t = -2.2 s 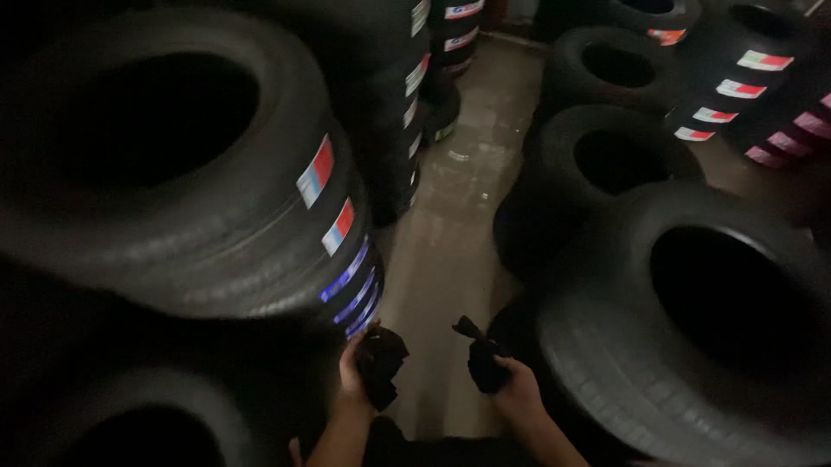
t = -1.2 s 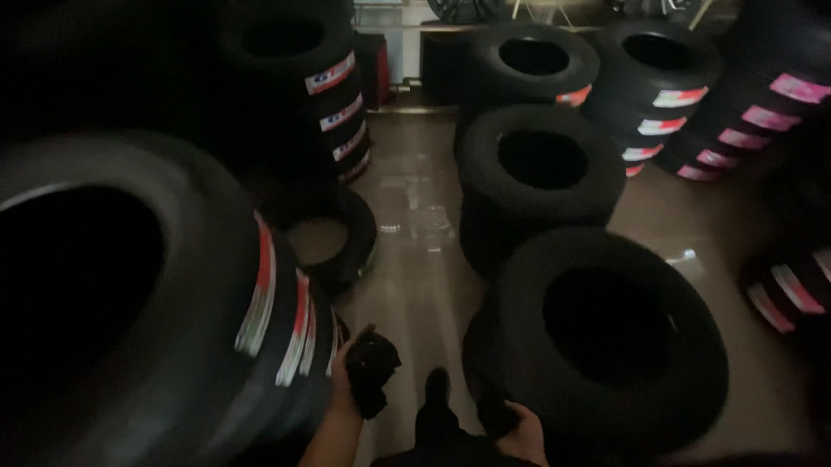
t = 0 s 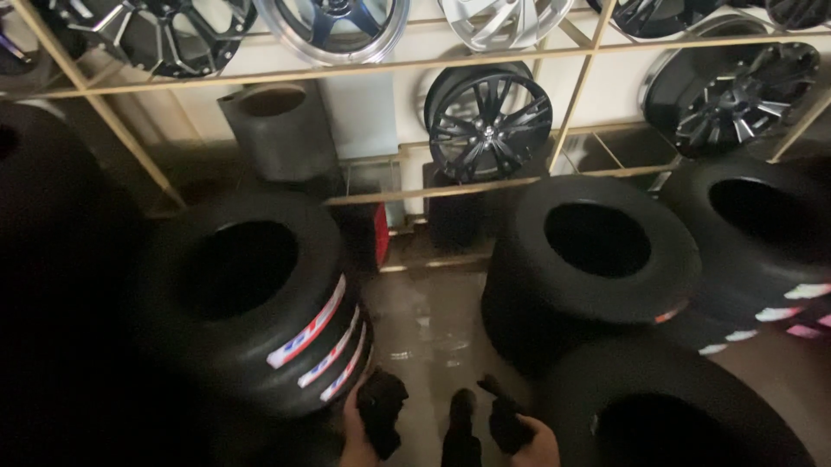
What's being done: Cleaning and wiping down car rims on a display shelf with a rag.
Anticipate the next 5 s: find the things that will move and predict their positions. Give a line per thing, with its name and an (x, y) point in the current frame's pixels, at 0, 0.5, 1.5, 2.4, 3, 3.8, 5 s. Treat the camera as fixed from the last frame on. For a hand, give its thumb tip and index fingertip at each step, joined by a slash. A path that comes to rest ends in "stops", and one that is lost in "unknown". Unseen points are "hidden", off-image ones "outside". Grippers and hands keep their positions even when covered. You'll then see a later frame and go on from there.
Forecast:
black rag: (382, 409) (376, 325) (398, 90) (399, 127) (401, 136) (433, 179) (465, 160)
black rag: (506, 419) (481, 331) (642, 81) outside outside outside hidden
left hand: (356, 383)/(375, 377) (358, 297)/(373, 304) (401, 79)/(400, 67) (402, 117)/(401, 114) (403, 122)/(401, 117) (435, 201)/(434, 189) (467, 153)/(464, 133)
right hand: (517, 414)/(507, 411) (489, 334)/(492, 327) (627, 99)/(653, 74) outside outside outside unknown

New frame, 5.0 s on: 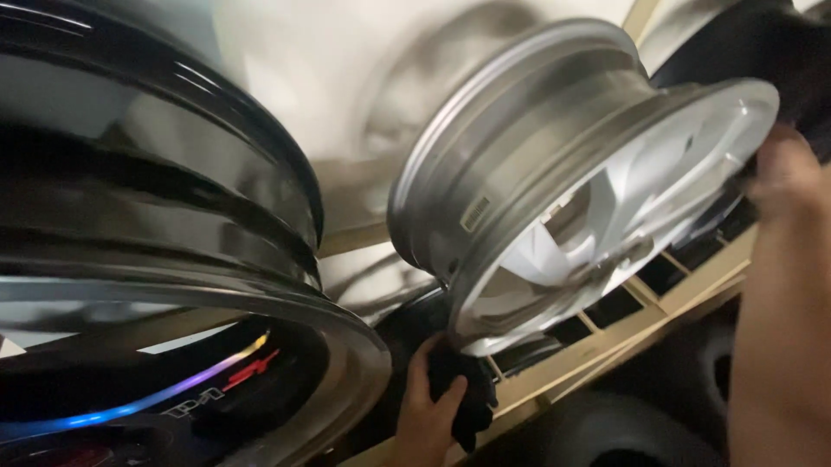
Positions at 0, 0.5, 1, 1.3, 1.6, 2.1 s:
black rag: (464, 389) (453, 412) (458, 419) (466, 440) (460, 443) (466, 437)
black rag: hidden (605, 281) (605, 311) (666, 373) (621, 326) (595, 325)
left hand: (462, 379)/(438, 338) (447, 399)/(423, 360) (441, 395)/(417, 363) (446, 403)/(421, 376) (435, 406)/(409, 380) (443, 406)/(414, 382)

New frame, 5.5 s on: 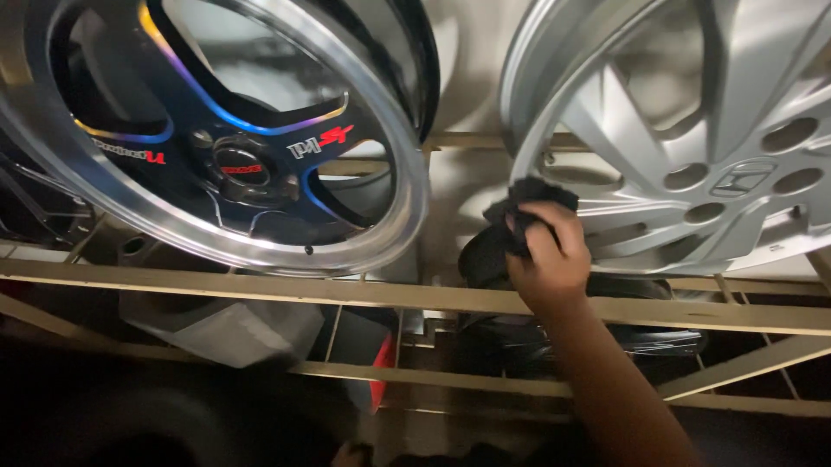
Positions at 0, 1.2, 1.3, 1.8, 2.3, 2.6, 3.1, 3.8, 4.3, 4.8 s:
black rag: hidden (305, 231) (315, 233) (315, 239) (315, 245) (329, 246) (336, 254) (327, 241) (329, 250) (332, 238)
black rag: (530, 213) (467, 265) (440, 256) (297, 159) (331, 215) (464, 244) (681, 73) (335, 17) (430, 160) (484, 242)
right hand: (511, 224)/(520, 223) (433, 269)/(436, 261) (412, 269)/(416, 258) (286, 200)/(291, 134) (349, 223)/(339, 202) (478, 265)/(480, 257) (662, 148)/(656, 131) (319, 79)/(309, 46) (321, 222)/(318, 209) (495, 258)/(480, 245)

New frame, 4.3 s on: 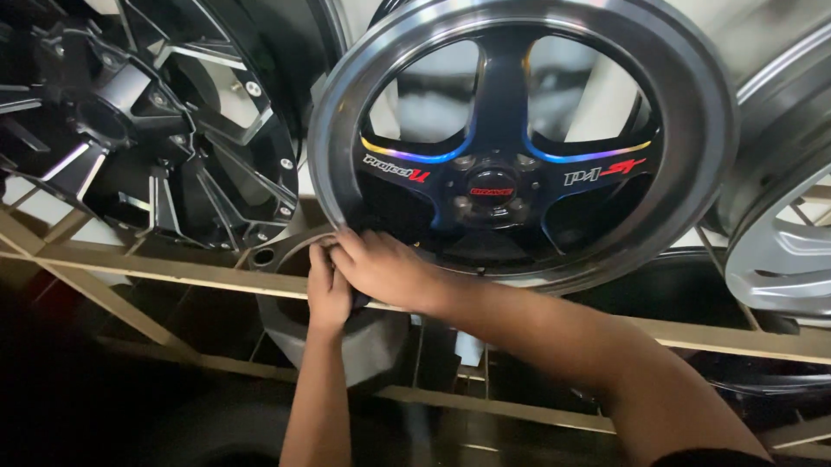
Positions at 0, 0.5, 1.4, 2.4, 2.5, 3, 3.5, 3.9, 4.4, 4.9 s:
black rag: (355, 293) (359, 282) (349, 288) (350, 284) (349, 283) (349, 285) (351, 283) (349, 283) (348, 278) (349, 268)
black rag: (455, 212) (501, 289) (533, 164) (461, 187) (467, 190) (468, 184) (503, 196) (465, 182) (424, 221) (457, 184)
left hand: (346, 260)/(340, 239) (363, 257)/(350, 246) (356, 263)/(344, 253) (355, 259)/(344, 254) (356, 259)/(345, 254) (356, 262)/(347, 257) (358, 259)/(350, 250) (357, 258)/(348, 251) (353, 253)/(344, 247) (354, 244)/(343, 237)
right hand: (354, 265)/(352, 253) (511, 305)/(496, 292) (506, 184)/(518, 148) (452, 220)/(443, 202) (455, 223)/(447, 206) (459, 213)/(457, 197) (455, 202)/(464, 196) (435, 207)/(452, 209) (413, 191)/(422, 192) (497, 225)/(488, 177)

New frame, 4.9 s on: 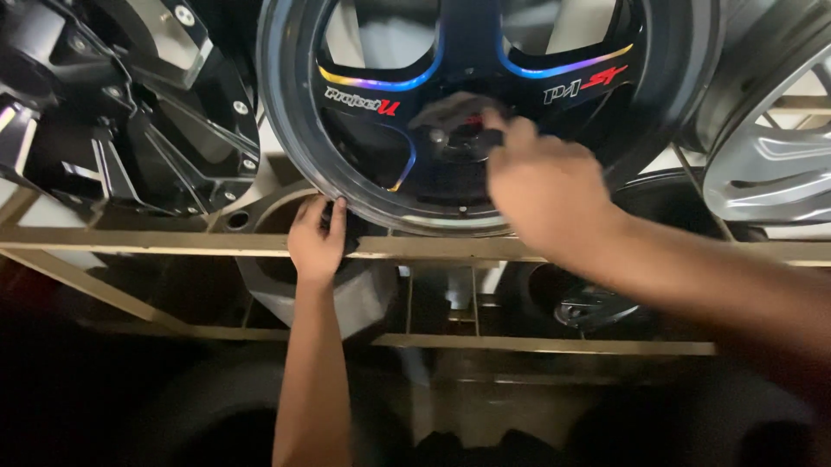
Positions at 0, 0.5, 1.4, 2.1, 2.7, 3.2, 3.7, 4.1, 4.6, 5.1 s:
black rag: (339, 228) (338, 222) (340, 209) (339, 210) (338, 208) (335, 209) (338, 210) (340, 212) (345, 214) (345, 216)
black rag: (461, 123) (522, 224) (480, 96) (431, 101) (512, 72) (446, 103) (521, 257) (462, 162) (511, 160) (440, 173)
left hand: (342, 201)/(328, 195) (336, 196)/(325, 189) (335, 179)/(327, 178) (332, 184)/(326, 182) (329, 179)/(323, 182) (327, 183)/(321, 185) (329, 183)/(324, 186) (331, 187)/(327, 189) (336, 188)/(331, 194) (337, 191)/(333, 194)
right hand: (508, 168)/(497, 112) (500, 232)/(512, 204) (475, 141)/(482, 64) (454, 74)/(451, 59) (492, 117)/(493, 83) (453, 98)/(448, 87) (542, 240)/(529, 233) (457, 168)/(463, 153) (474, 181)/(482, 166) (439, 156)/(450, 163)

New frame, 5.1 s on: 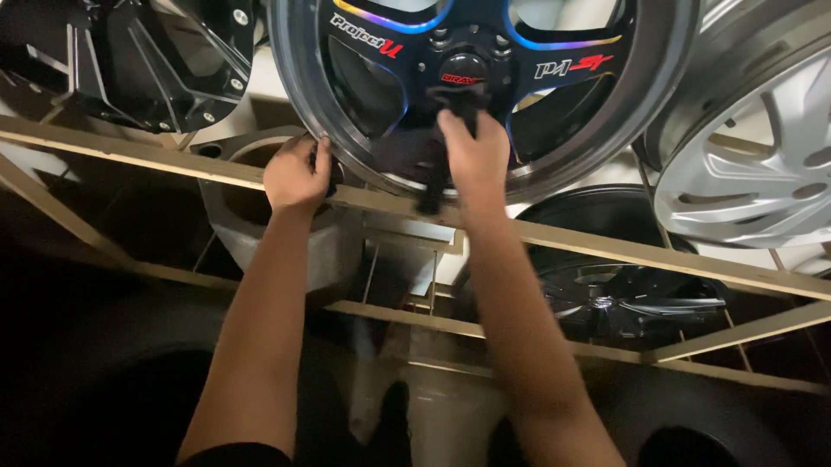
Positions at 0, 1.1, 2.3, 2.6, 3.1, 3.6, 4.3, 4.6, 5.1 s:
black rag: (328, 170) (323, 180) (327, 184) (323, 180) (318, 183) (310, 184) (313, 177) (311, 176) (305, 180)
black rag: (439, 143) (472, 146) (455, 283) (436, 196) (419, 126) (366, 179) (419, 135) (426, 130) (407, 139)
left hand: (325, 140)/(318, 144) (321, 150)/(313, 155) (323, 154)/(314, 158) (322, 150)/(314, 149) (318, 155)/(312, 151) (312, 157)/(304, 150) (308, 147)/(303, 142) (308, 145)/(302, 139) (304, 152)/(298, 146)
right hand: (442, 124)/(449, 135) (458, 171)/(463, 165) (458, 270)/(462, 261) (442, 183)/(459, 179) (408, 170)/(422, 160) (378, 150)/(388, 126) (408, 171)/(421, 128) (445, 161)/(442, 144) (380, 174)/(404, 155)

